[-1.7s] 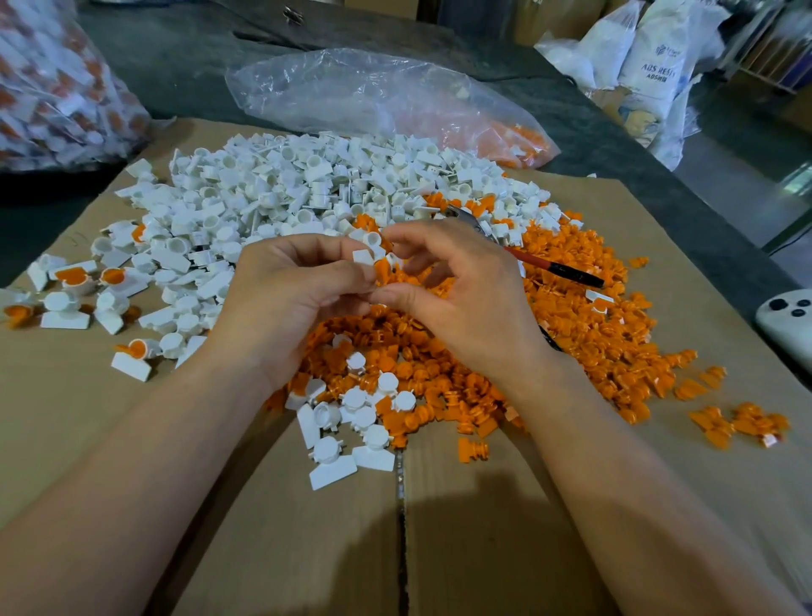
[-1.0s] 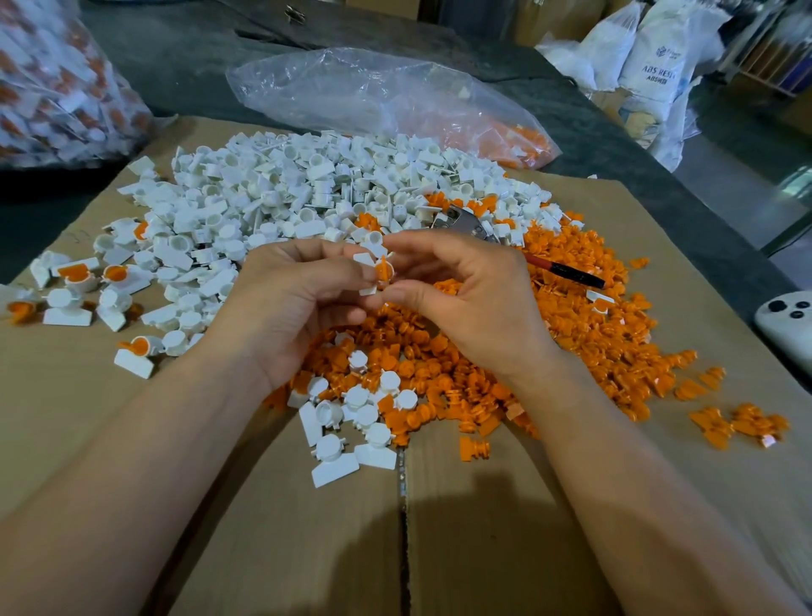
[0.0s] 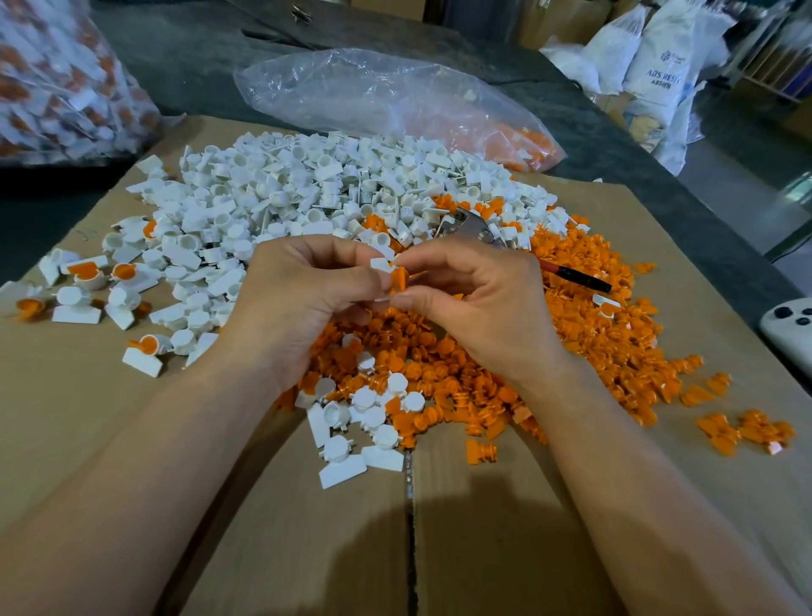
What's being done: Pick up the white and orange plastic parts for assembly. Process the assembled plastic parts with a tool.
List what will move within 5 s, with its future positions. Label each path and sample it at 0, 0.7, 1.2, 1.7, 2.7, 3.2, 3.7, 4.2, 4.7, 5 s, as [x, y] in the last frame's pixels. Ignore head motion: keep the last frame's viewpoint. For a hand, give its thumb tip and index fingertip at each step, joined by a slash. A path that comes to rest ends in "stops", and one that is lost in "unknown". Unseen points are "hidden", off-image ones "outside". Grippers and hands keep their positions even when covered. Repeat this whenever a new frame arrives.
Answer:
pliers with taped red and black handles: [492, 239] [492, 239] [492, 239] [492, 239] [491, 262] [529, 206] [457, 237] [432, 252] [427, 259] [422, 262]
white plastic part with orange cap: [392, 274] [392, 275] [393, 275] [386, 268] [376, 263] [368, 240] [356, 224] [340, 208] [343, 212] [342, 215]
left hand: [395, 286]/[393, 275] [395, 284]/[401, 275] [398, 284]/[403, 271] [390, 280]/[390, 270] [378, 268]/[371, 256] [376, 250]/[363, 236] [363, 236]/[350, 224] [351, 217]/[340, 206] [357, 224]/[346, 210] [357, 225]/[346, 214]
right hand: [390, 292]/[388, 252] [391, 292]/[389, 260] [392, 293]/[393, 244] [449, 243]/[461, 234] [479, 291]/[511, 263] [523, 234]/[518, 208] [437, 258]/[446, 219] [420, 277]/[423, 229] [413, 284]/[437, 279] [406, 290]/[422, 275]

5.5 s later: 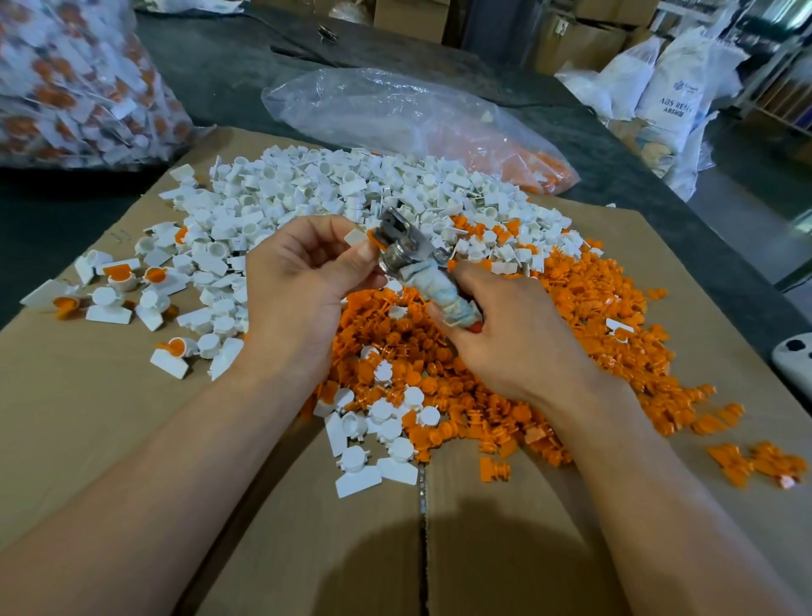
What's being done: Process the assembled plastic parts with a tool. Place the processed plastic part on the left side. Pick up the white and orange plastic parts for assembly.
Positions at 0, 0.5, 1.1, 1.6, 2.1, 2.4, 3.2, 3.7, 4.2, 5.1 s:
pliers with taped red and black handles: [438, 286] [434, 288] [503, 266] [501, 283] [500, 282] [499, 283] [503, 288] [576, 310] stops
white plastic part with orange cap: [365, 238] [361, 239] [388, 264] [346, 234] [146, 215] hidden hidden hidden hidden hidden
white plastic part: hidden hidden hidden hidden hidden hidden hidden [350, 297] [387, 279] [406, 293]
left hand: [376, 247]/[368, 237] [380, 244]/[365, 236] [378, 257]/[378, 254] [338, 244]/[339, 240] [176, 228]/[205, 211] [173, 233]/[192, 220] [338, 288]/[345, 278] [334, 276]/[344, 257] [391, 292]/[397, 266] [408, 314]/[420, 275]
right hand: [425, 312]/[432, 297] [421, 316]/[438, 304] [476, 290]/[524, 274] [472, 306]/[522, 277] [470, 308]/[517, 275] [471, 307]/[519, 272] [471, 296]/[518, 268] [489, 258]/[516, 242] [431, 325]/[429, 315] [450, 274]/[451, 275]

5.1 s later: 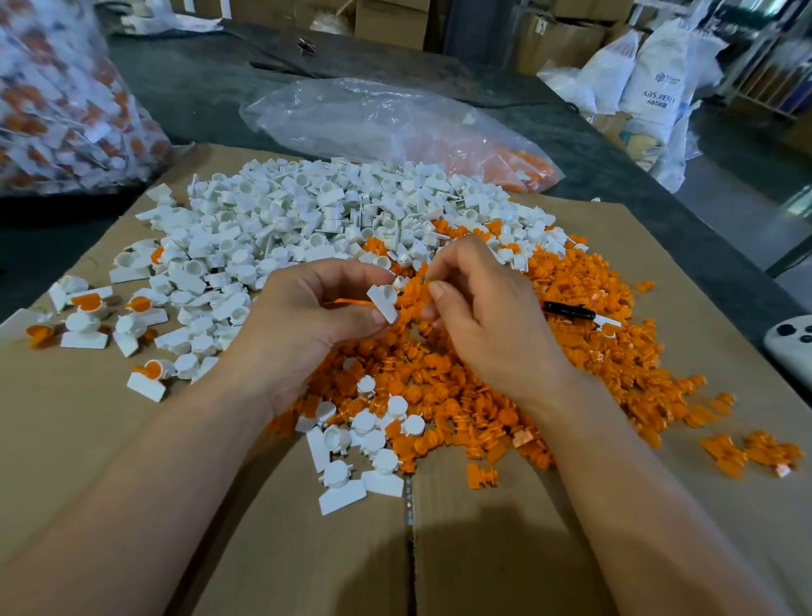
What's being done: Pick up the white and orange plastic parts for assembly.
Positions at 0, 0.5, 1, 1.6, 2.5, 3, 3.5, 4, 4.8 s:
orange plastic cap: [428, 292] [411, 305] [408, 306] [390, 304] [391, 306] [386, 300] [390, 304] stops
left hand: [388, 322]/[397, 282] [409, 335]/[413, 296] [410, 327]/[415, 296] [386, 314]/[387, 295] [387, 319]/[389, 302] [381, 312]/[377, 295] [387, 316]/[382, 301] [390, 321]/[391, 310] [389, 312]/[386, 304]
right hand: [428, 279]/[428, 281] [413, 300]/[412, 291] [407, 304]/[414, 287] [380, 317]/[379, 289] [382, 316]/[379, 284] [389, 319]/[382, 263] [381, 319]/[378, 270] [384, 319]/[382, 286] [379, 330]/[382, 282]

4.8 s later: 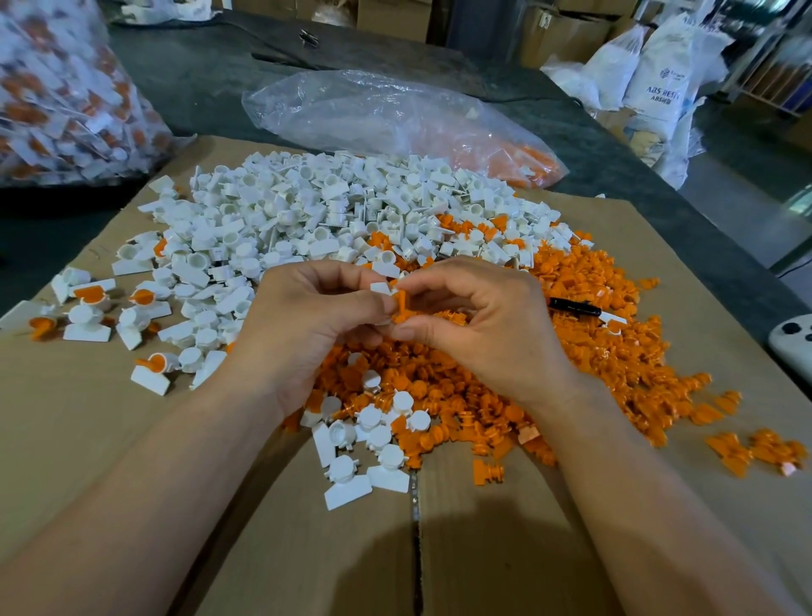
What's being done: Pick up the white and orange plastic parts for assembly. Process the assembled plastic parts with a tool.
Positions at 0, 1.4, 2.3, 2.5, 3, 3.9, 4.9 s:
pliers with taped red and black handles: [565, 305] [523, 215] [484, 214] [460, 216] [431, 231] [443, 228] [457, 230]
white plastic part: [382, 291] [361, 262] [360, 268] [372, 276] [390, 290] [384, 286] [391, 293]
orange plastic cap: [402, 302] [377, 267] [377, 272] [389, 280] [408, 295] [406, 294] [411, 303]
left hand: [396, 306]/[394, 298] [377, 276]/[370, 260] [375, 277]/[364, 267] [387, 284]/[377, 276] [407, 302]/[400, 298] [399, 297]/[393, 292] [409, 315]/[407, 308]
right hand: [387, 325]/[389, 276] [533, 266]/[537, 228] [457, 265]/[489, 266] [421, 283]/[451, 272] [397, 301]/[426, 267] [405, 294]/[428, 266] [398, 323]/[424, 268]

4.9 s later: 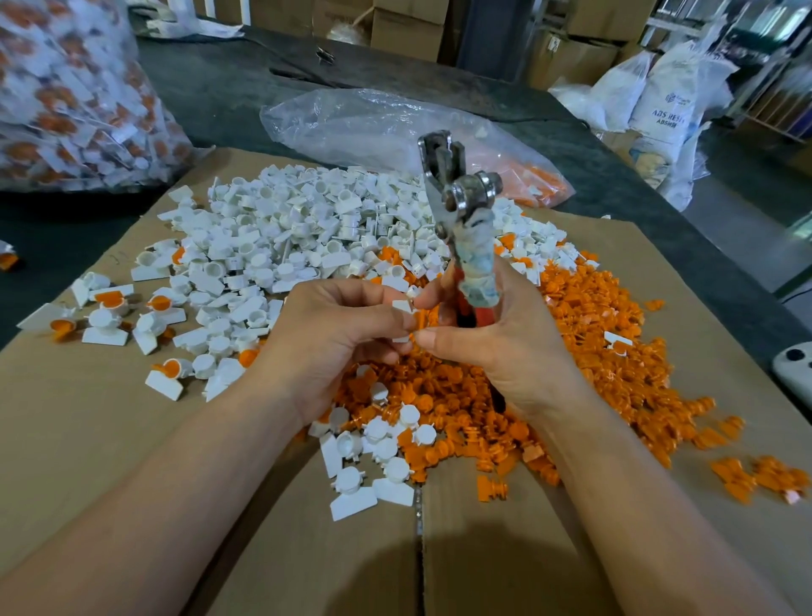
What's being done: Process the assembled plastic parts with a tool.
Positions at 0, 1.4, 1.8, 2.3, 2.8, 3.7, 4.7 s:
pliers with taped red and black handles: [472, 254] [520, 242] [515, 243] [491, 249] [475, 247] [459, 268] [492, 247]
white plastic part: [402, 309] [378, 282] [370, 275] [363, 270] [386, 287] [399, 305] [360, 257]
orange plastic cap: [421, 319] [397, 290] [388, 282] [381, 276] [403, 295] [417, 310] [377, 262]
left hand: [419, 330]/[418, 324] [394, 293]/[392, 291] [386, 285]/[382, 280] [379, 281]/[371, 271] [405, 306]/[394, 293] [413, 328]/[412, 321] [378, 268]/[369, 260]
right hand: [408, 338]/[436, 286] [475, 304]/[477, 288] [471, 309]/[468, 292] [449, 315]/[451, 300] [415, 314]/[441, 286] [402, 330]/[428, 287] [450, 308]/[455, 295]

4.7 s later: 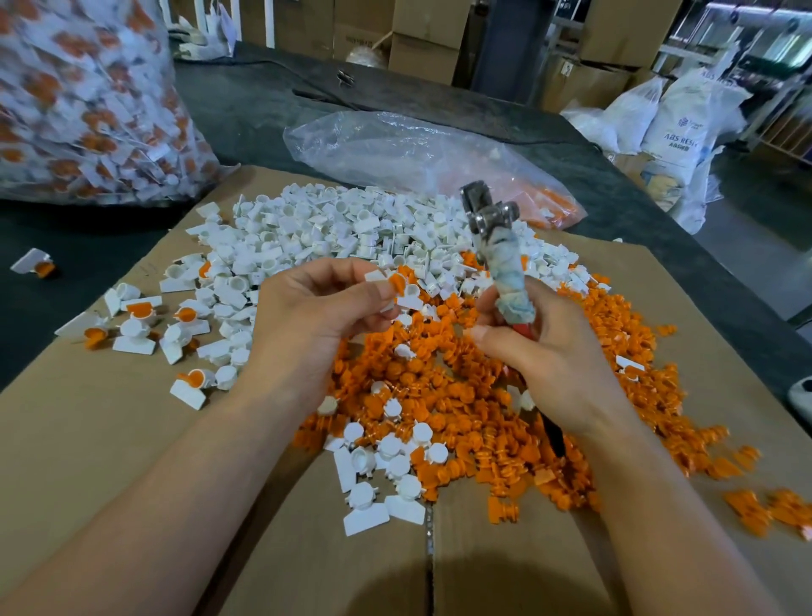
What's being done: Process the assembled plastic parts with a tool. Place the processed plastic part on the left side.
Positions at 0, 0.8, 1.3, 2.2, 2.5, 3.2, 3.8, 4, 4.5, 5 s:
pliers with taped red and black handles: [507, 273] [449, 325] [443, 329] [444, 326] [534, 278] [523, 277] stops
white plastic part: [381, 279] [369, 264] [366, 270] [371, 276] [392, 303] [393, 308] [400, 309] [408, 319] [412, 306] [414, 305]
orange plastic cap: [397, 285] [387, 266] [384, 271] [387, 278] [405, 298] [405, 305] [405, 302] [415, 311] [412, 294] [415, 299]
left hand: [398, 290]/[389, 282] [388, 281]/[384, 267] [384, 283]/[379, 273] [387, 283]/[379, 275] [391, 290]/[401, 292] [393, 296]/[396, 290] [395, 305]/[405, 282] [406, 321]/[421, 299] [400, 306]/[418, 303] [405, 318]/[425, 308]
right hand: [465, 330]/[470, 317] [433, 355]/[432, 310] [431, 362]/[446, 362] [433, 369]/[438, 368] [491, 319]/[494, 307] [483, 309]/[502, 298] [483, 308]/[501, 291] [478, 310]/[497, 284] [480, 306]/[503, 294] [480, 306]/[504, 287]

